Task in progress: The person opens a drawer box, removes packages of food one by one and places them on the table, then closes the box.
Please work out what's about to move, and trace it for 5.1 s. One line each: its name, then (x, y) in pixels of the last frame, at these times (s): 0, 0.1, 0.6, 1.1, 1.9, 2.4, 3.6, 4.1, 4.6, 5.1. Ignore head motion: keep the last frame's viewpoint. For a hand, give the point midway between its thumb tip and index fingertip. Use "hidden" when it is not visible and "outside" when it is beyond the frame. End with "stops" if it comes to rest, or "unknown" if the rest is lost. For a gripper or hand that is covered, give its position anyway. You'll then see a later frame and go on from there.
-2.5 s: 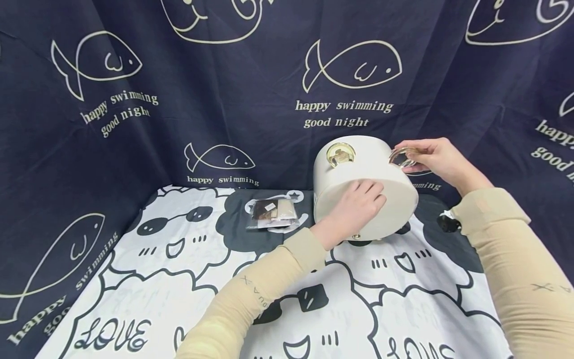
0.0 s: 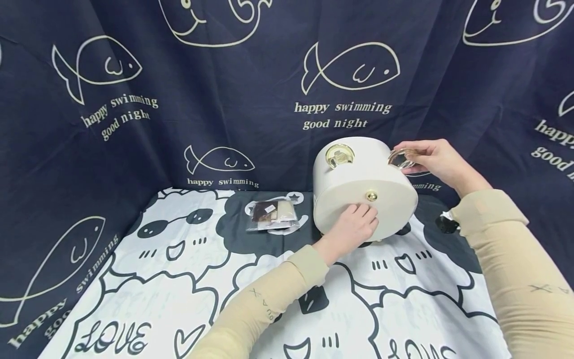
cream drawer with gold knob: (370, 223) (370, 224) (369, 224) (369, 224) (367, 223) (368, 229) (371, 240) (373, 244) stops
left hand: (378, 220) (379, 221) (378, 221) (377, 225) (379, 233) (382, 242) (387, 259) (388, 266) (388, 266) (385, 275)

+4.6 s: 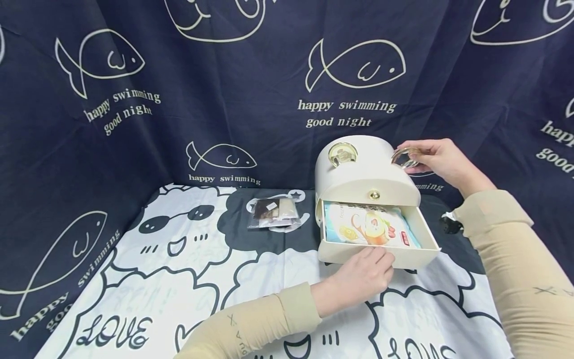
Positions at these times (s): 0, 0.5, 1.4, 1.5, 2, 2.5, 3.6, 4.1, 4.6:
left hand: (391, 266) (388, 275) (374, 231) (371, 229) (362, 232) (363, 229) (376, 227) (379, 226) (383, 229)

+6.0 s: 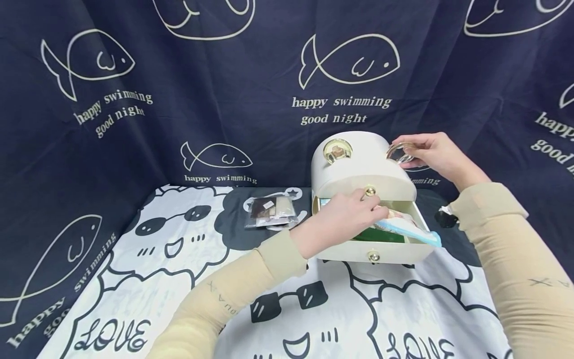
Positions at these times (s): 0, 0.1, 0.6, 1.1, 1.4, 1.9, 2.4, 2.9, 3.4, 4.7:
blue and white snack packet: (381, 221) (381, 221) (383, 224) (382, 222) (377, 219) (368, 216) (352, 213) (329, 207) (302, 201) (252, 202)
left hand: (384, 213) (383, 214) (381, 215) (379, 214) (374, 211) (361, 209) (347, 205) (319, 202) (294, 201) (240, 204)

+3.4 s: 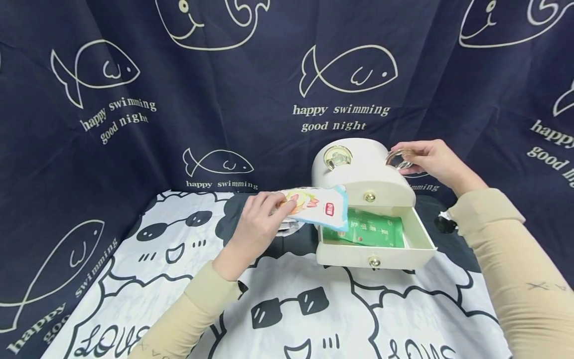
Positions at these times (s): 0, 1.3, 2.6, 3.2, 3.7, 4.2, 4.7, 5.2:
blue and white snack packet: (303, 205) (253, 206) (223, 203) (218, 203) (218, 209) (216, 212) (214, 216) (213, 217)
left hand: (295, 205) (241, 209) (217, 206) (214, 204) (213, 211) (214, 214) (215, 223) (214, 228)

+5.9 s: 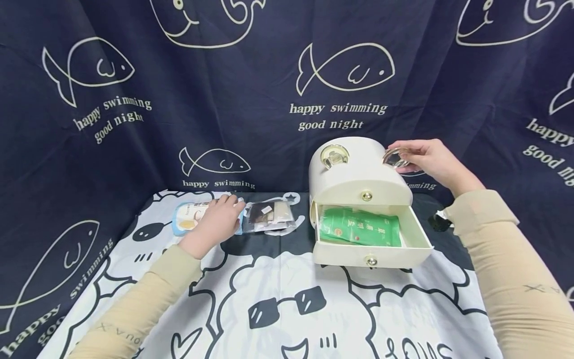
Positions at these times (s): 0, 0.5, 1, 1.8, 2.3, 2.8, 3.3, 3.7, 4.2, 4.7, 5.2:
left hand: (244, 214) (265, 209) (287, 203) (332, 200) (348, 210) (362, 224) (369, 232) (372, 231) (377, 233) (378, 236) (373, 241)

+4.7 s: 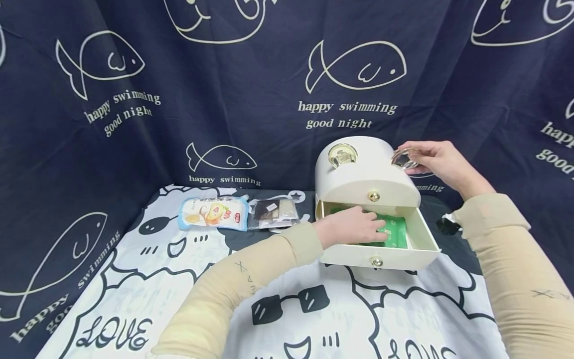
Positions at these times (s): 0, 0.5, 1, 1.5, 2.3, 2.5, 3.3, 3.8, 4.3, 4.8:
left hand: (384, 237) (380, 242) (381, 236) (387, 238) (388, 242) (388, 241) (390, 237) (387, 233) (387, 227) (392, 221)

